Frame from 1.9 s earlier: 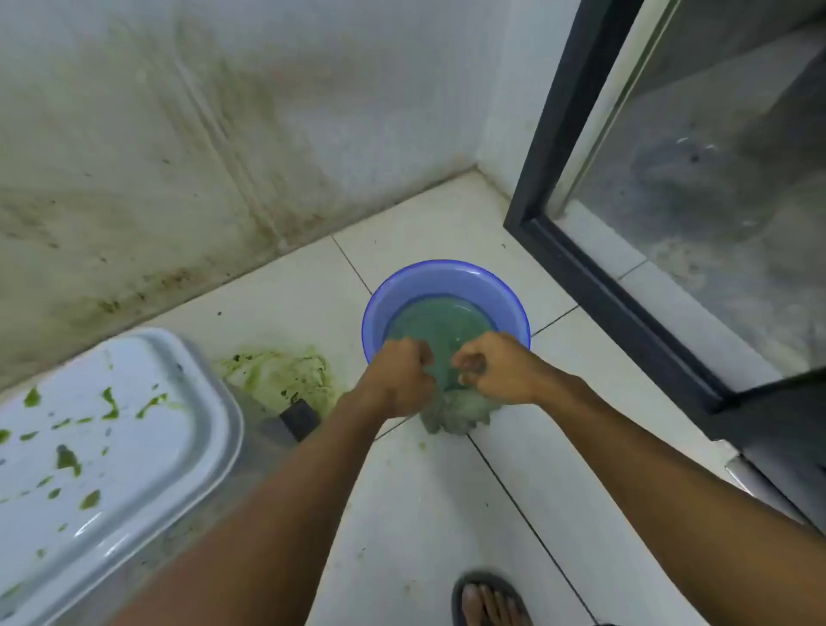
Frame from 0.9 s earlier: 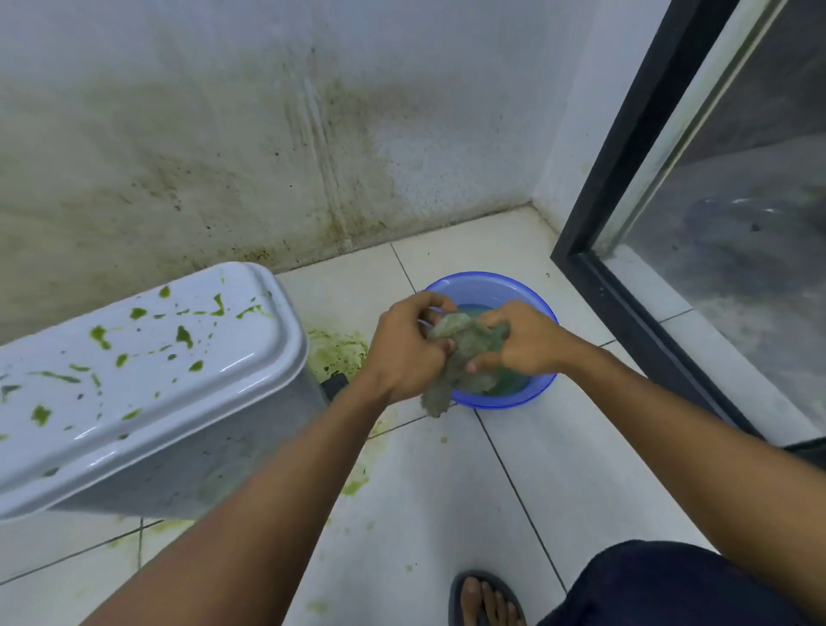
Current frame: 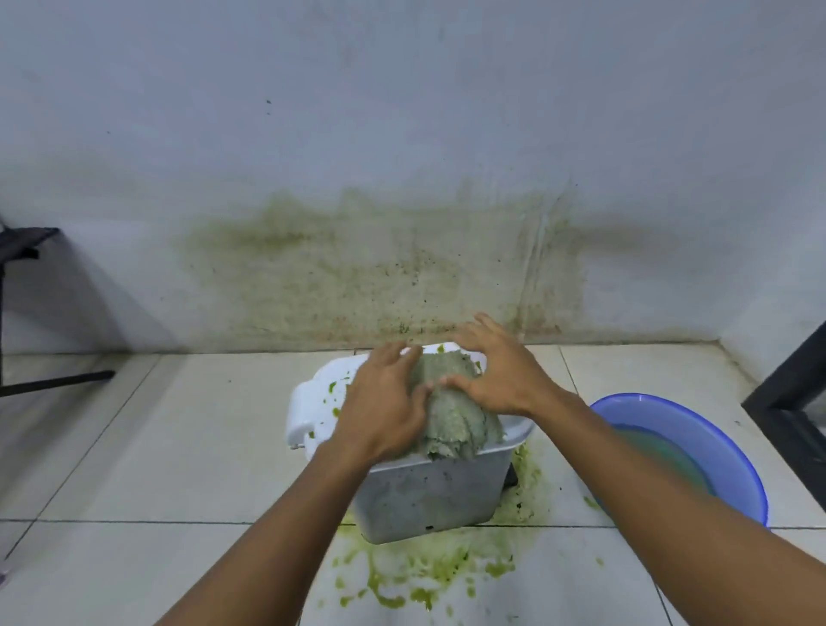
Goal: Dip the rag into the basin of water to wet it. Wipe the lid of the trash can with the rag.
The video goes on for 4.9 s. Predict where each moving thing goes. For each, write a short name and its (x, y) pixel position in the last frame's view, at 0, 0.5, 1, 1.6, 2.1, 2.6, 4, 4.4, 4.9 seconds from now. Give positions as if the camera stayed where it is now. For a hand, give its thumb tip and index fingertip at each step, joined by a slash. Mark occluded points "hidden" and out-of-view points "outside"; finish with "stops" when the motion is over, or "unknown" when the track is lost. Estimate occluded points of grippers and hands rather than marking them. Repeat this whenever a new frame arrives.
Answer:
green cleaning rag: (452, 410) (416, 399) (417, 399) (442, 403) (462, 403) (447, 408) (371, 415) (361, 413) (390, 410)
gray pedal trash can with white lid: (416, 445) (411, 441) (398, 441) (399, 445) (398, 443) (395, 443) (407, 445) stops
left hand: (431, 377)/(416, 341) (463, 397)/(442, 350) (464, 388)/(448, 344) (492, 400)/(477, 352) (517, 405)/(506, 360) (490, 411)/(471, 360) (415, 413)/(401, 366) (406, 399)/(385, 356) (434, 398)/(413, 354)
right hand: (440, 372)/(447, 329) (463, 386)/(511, 349) (467, 406)/(509, 369) (474, 459)/(502, 379) (477, 456)/(519, 357) (476, 458)/(507, 383) (458, 479)/(470, 365) (452, 479)/(471, 366) (461, 460)/(457, 374)

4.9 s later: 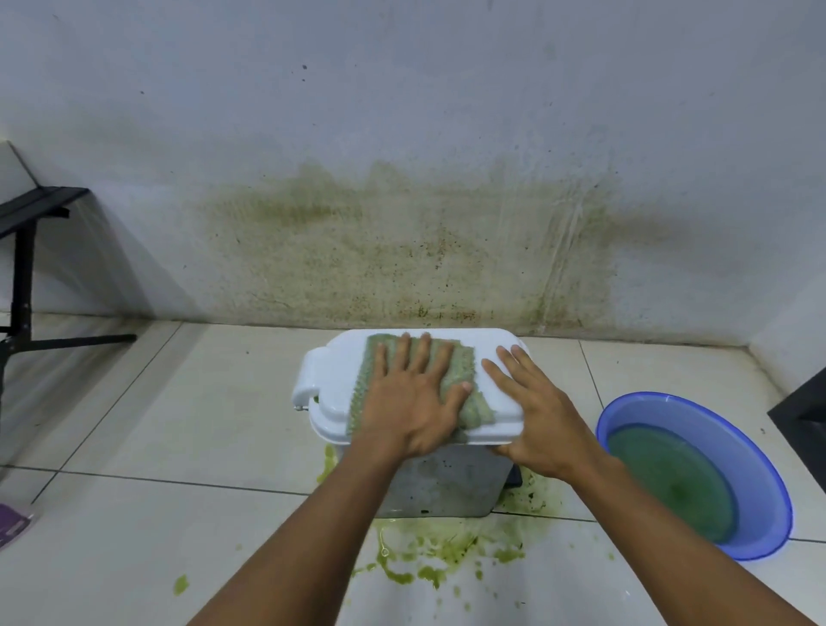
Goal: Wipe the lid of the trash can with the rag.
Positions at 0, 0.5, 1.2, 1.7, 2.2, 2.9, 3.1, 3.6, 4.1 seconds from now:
green cleaning rag: (418, 386) (416, 371) (392, 396) (344, 403) (339, 395) (393, 367) (395, 373) (392, 368) (394, 367)
gray pedal trash can with white lid: (426, 423) (427, 422) (421, 427) (417, 428) (420, 418) (469, 420) (473, 421) (472, 418) (474, 410)
left hand: (464, 377)/(444, 333) (459, 354)/(436, 316) (427, 386)/(414, 345) (362, 394)/(336, 356) (362, 389)/(342, 350) (401, 354)/(379, 324) (404, 362)/(374, 332) (394, 363)/(368, 340) (403, 363)/(379, 343)
right hand: (485, 441)/(488, 355) (486, 440)/(490, 359) (485, 445)/(488, 362) (482, 451)/(487, 364) (389, 414)/(400, 328) (411, 418)/(420, 329) (419, 426)/(422, 334) (410, 420)/(415, 329) (411, 416)/(416, 325)

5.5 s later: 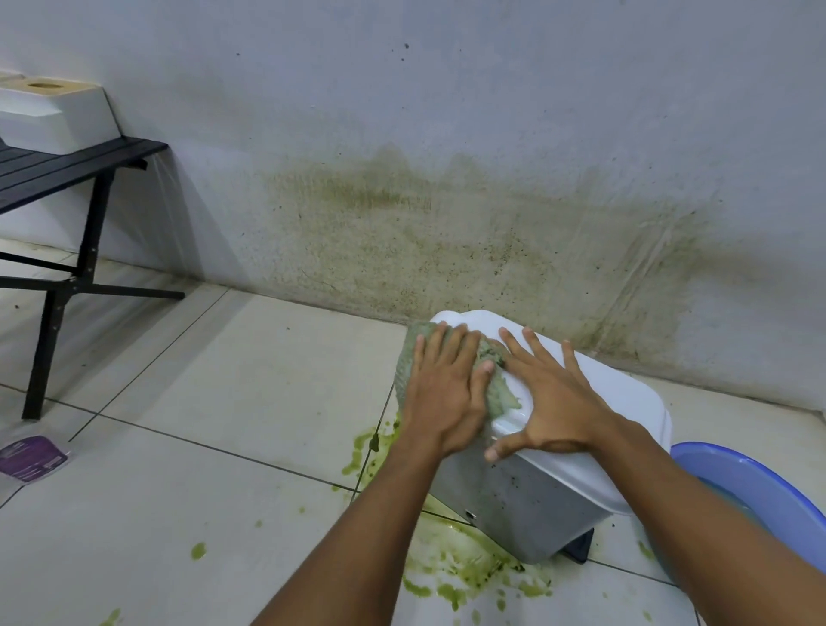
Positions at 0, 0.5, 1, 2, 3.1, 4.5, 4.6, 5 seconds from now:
green cleaning rag: (454, 372) (468, 352) (474, 359) (481, 414) (492, 428) (468, 381) (449, 368) (470, 398)
gray pedal trash can with white lid: (532, 434) (537, 424) (511, 431) (494, 432) (519, 453) (534, 451) (521, 444) (518, 443)
left hand: (483, 359)/(473, 325) (506, 342)/(497, 312) (522, 361)/(511, 322) (529, 423)/(498, 360) (558, 439)/(541, 378) (517, 395)/(514, 355) (491, 369)/(482, 332) (502, 412)/(489, 361)
right hand: (485, 454)/(489, 334) (595, 399)/(600, 355) (566, 409)/(574, 369) (472, 316)/(458, 297) (563, 366)/(554, 333) (566, 397)/(583, 364) (555, 400)/(575, 363) (554, 401)/(536, 364)

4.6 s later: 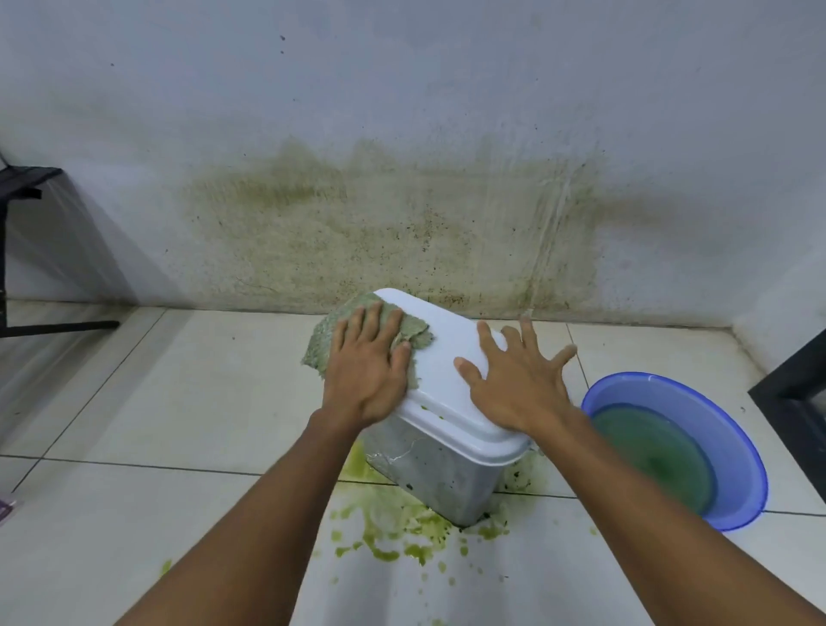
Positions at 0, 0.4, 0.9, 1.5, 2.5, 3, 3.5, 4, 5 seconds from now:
green cleaning rag: (366, 343) (383, 366) (374, 376) (395, 370) (427, 390) (434, 392) (440, 402) (430, 385) (423, 366)
gray pedal trash can with white lid: (441, 400) (434, 399) (438, 401) (443, 400) (455, 392) stops
left hand: (403, 337)/(395, 304) (411, 373)/(398, 329) (396, 382)/(371, 339) (410, 365)/(391, 330) (432, 380)/(396, 351) (433, 390)/(396, 351) (441, 396)/(399, 361) (435, 374)/(392, 345) (427, 353)/(386, 329)
right hand: (463, 354)/(482, 319) (462, 355)/(445, 325) (461, 356)/(444, 327) (459, 363)/(456, 329) (463, 355)/(448, 323) (452, 333)/(439, 307) stops

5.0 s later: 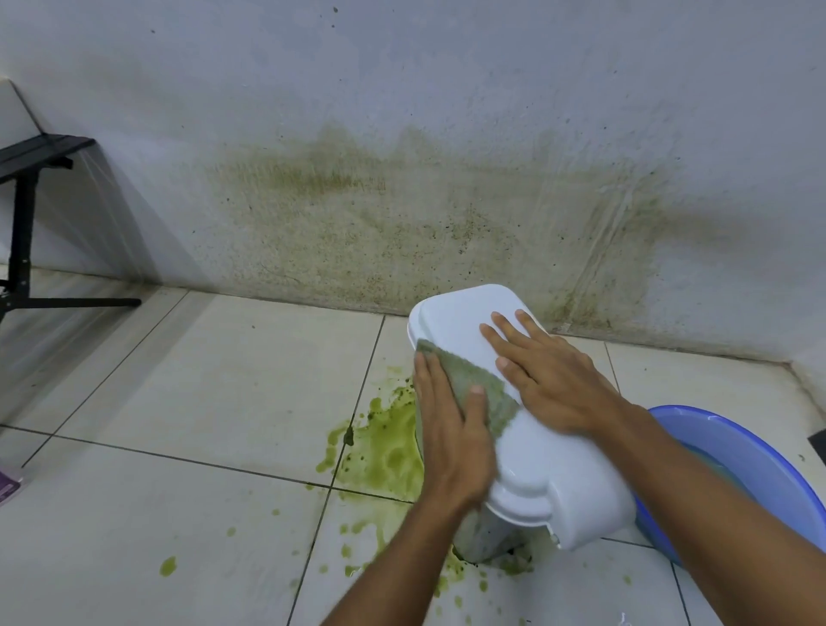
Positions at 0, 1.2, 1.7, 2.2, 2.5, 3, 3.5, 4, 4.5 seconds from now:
green cleaning rag: (466, 390) (466, 391) (468, 355) (449, 415) (446, 386) (448, 404) (442, 368) (436, 355) (472, 355)
gray pedal trash can with white lid: (506, 419) (504, 423) (512, 424) (480, 383) (480, 381) (480, 381) (481, 382) (479, 382) (512, 380)
left hand: (473, 376)/(425, 342) (471, 379)/(428, 347) (467, 341)/(444, 313) (449, 413)/(418, 365) (425, 368)/(412, 343) (442, 389)/(409, 358) (436, 350)/(428, 329) (431, 338)/(429, 319) (479, 357)/(479, 322)
right hand: (501, 355)/(484, 320) (502, 349)/(485, 318) (514, 375)/(511, 336) (485, 326)/(482, 298) (484, 326)/(481, 297) (483, 326)/(482, 297) (480, 329)/(479, 299) (479, 330)/(475, 300) (523, 332)/(527, 306)

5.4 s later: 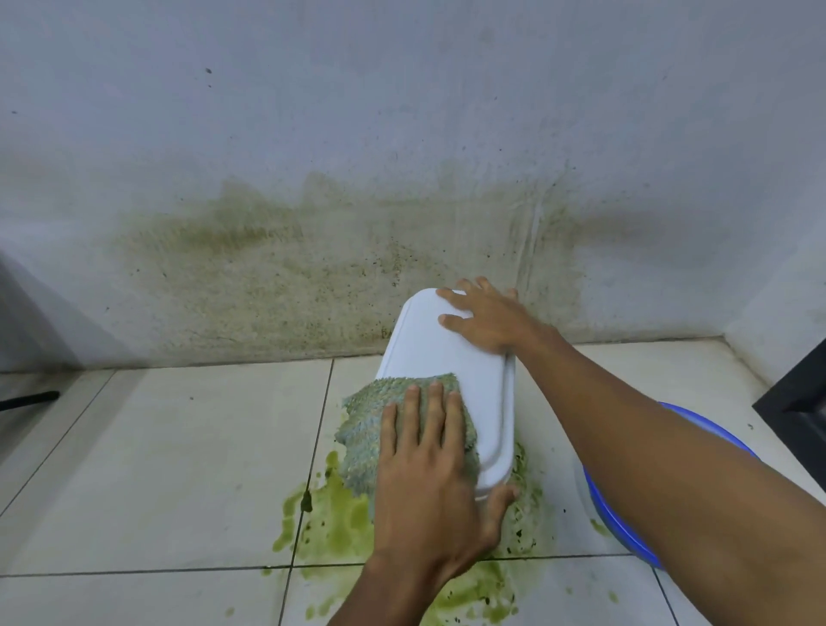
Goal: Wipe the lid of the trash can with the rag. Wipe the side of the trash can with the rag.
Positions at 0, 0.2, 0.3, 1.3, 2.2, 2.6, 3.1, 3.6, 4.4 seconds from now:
green cleaning rag: (400, 430) (373, 414) (348, 402) (347, 407) (358, 411) (351, 389) (372, 387) (392, 395) (400, 420)
gray pedal trash can with white lid: (441, 403) (434, 411) (422, 413) (436, 465) (431, 470) (432, 496) (436, 495) (439, 483) (436, 472)
left hand: (515, 483)/(449, 405) (463, 483)/(428, 384) (420, 489)/(400, 368) (406, 393)/(388, 348) (424, 413)/(411, 366) (410, 379)/(405, 353) (422, 405)/(407, 355) (423, 416)/(409, 371) (439, 430)/(405, 379)
right hand: (442, 314)/(441, 288) (443, 313)/(452, 288) (448, 319)/(468, 292) (473, 439)/(480, 375) (513, 496)/(491, 433) (511, 463)/(487, 393) (490, 423)/(485, 362) (491, 392)/(488, 341) (490, 377)/(488, 333)

